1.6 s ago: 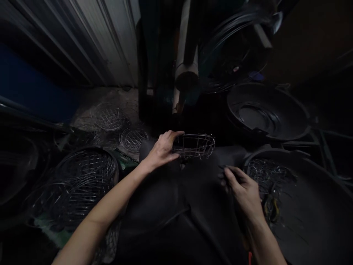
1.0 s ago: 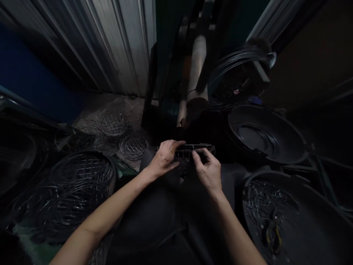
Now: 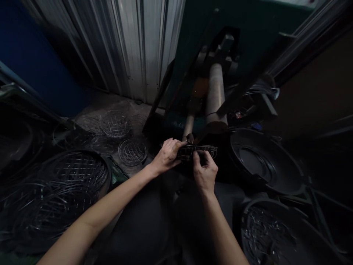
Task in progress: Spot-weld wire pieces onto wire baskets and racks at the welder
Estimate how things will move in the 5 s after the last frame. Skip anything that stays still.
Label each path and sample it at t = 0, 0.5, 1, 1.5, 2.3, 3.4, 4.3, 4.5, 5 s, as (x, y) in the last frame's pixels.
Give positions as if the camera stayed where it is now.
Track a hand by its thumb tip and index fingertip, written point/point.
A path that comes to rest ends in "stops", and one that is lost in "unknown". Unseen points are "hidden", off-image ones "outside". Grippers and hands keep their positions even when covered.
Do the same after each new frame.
round wire basket frame: (192, 152) (189, 148) (197, 174) (194, 188) (194, 193) (196, 176) (189, 152) stops
small wire piece: hidden hidden hidden hidden hidden (201, 171) (194, 150) stops
left hand: (180, 157)/(187, 143) (180, 154)/(186, 141) (183, 176)/(189, 157) (176, 191)/(180, 162) (176, 200)/(179, 168) (184, 181)/(196, 165) (180, 159)/(188, 145) (180, 157)/(188, 143) (181, 154)/(188, 143)
right hand: (195, 152)/(194, 155) (194, 150)/(192, 153) (259, 218)/(260, 219) (255, 252)/(258, 254) (254, 254)/(245, 249) (201, 174)/(200, 177) (194, 153)/(194, 156) (194, 150)/(195, 154) (192, 150)/(192, 152)

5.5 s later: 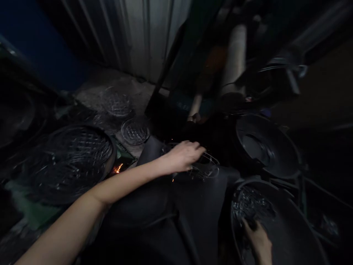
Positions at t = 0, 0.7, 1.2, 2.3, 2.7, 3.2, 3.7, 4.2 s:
round wire basket frame: (196, 163) (193, 171) (200, 164) (196, 127) (194, 126) (199, 141) (191, 168) (198, 167)
small wire piece: hidden hidden (209, 167) (201, 128) (199, 126) hidden hidden hidden
left hand: (192, 163)/(204, 153) (174, 173)/(184, 151) (186, 168)/(199, 153) (183, 135)/(192, 121) (182, 131)/(191, 118) (185, 142)/(194, 127) (180, 161)/(184, 133) (177, 170)/(186, 142)
right hand: (244, 215)/(245, 218) (250, 221)/(252, 223) (208, 169)/(208, 175) (201, 130)/(201, 134) (200, 129)/(198, 132) (249, 177)/(248, 176) (230, 219)/(229, 219) (254, 230)/(253, 232)

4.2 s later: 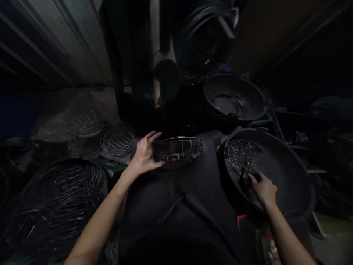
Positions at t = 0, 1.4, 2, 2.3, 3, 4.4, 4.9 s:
round wire basket frame: (178, 150) (173, 139) (164, 124) (163, 120) (163, 115) (179, 175) (179, 175)
small wire piece: hidden (175, 132) (165, 117) (164, 113) (164, 111) hidden hidden
left hand: (164, 161)/(159, 133) (160, 145)/(166, 127) (149, 129)/(157, 112) (150, 126)/(156, 106) (151, 120)/(155, 106) (161, 172)/(149, 155) (63, 204)/(61, 197)
right hand: (248, 175)/(249, 177) (175, 137)/(176, 139) (166, 121)/(167, 124) (165, 117)/(166, 120) (166, 117)/(165, 120) unknown

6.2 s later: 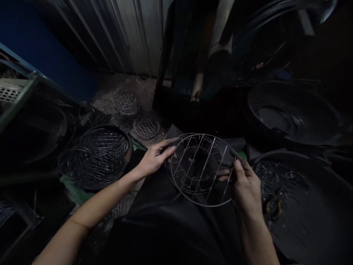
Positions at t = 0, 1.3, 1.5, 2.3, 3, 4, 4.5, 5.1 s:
round wire rack with parallel bars: (202, 169) (199, 160) stops
left hand: (175, 149)/(178, 137) (180, 149)/(182, 141) (180, 149)/(182, 140) (180, 145)/(181, 137) (180, 149)/(183, 138) (182, 152)/(176, 130) (178, 139)/(173, 119) (175, 139)/(170, 123)
right hand: (234, 159)/(231, 157) (226, 161)/(227, 159) (235, 168)/(234, 167) (231, 170)/(231, 177) (227, 166)/(230, 172) (226, 168)/(235, 170) (233, 184)/(241, 182) (230, 184)/(236, 178)

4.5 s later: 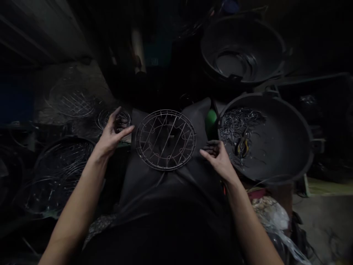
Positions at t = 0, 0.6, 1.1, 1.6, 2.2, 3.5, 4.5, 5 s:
round wire basket frame: (166, 141) (166, 140) (166, 141) (164, 145) (163, 146) (163, 112) (169, 105) (165, 104)
round wire rack with parallel bars: (166, 138) (166, 138) (166, 138) (167, 142) (166, 142) (166, 106) (172, 93) (168, 95)
left hand: (133, 129)/(121, 108) (132, 130)/(123, 114) (130, 127)/(124, 116) (125, 128)/(125, 120) (134, 139)/(127, 119) (128, 93)/(110, 78) (128, 75)/(116, 72) (129, 77)/(115, 68)
right hand: (200, 150)/(208, 144) (198, 151)/(205, 141) (191, 146)/(201, 135) (187, 148)/(200, 137) (189, 149)/(200, 138) (192, 108)/(211, 95) (199, 89)/(218, 79) (195, 95)/(215, 85)

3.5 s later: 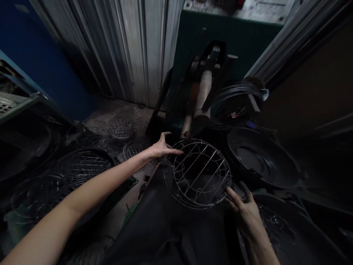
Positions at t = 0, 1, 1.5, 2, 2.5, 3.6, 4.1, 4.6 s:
round wire basket frame: (197, 175) (205, 173) (201, 170) (200, 170) (202, 170) (193, 170) stops
round wire rack with parallel bars: (202, 172) (210, 165) (206, 165) (205, 164) (207, 163) (197, 166) stops
left hand: (183, 152)/(170, 134) (188, 143)/(176, 134) (187, 143)/(176, 131) (187, 143)/(173, 128) (186, 141)/(172, 127) (184, 141)/(178, 123) stops
right hand: (225, 187)/(239, 180) (235, 176)/(248, 173) (230, 178)/(244, 175) (229, 179)/(244, 175) (231, 179)/(247, 175) unknown

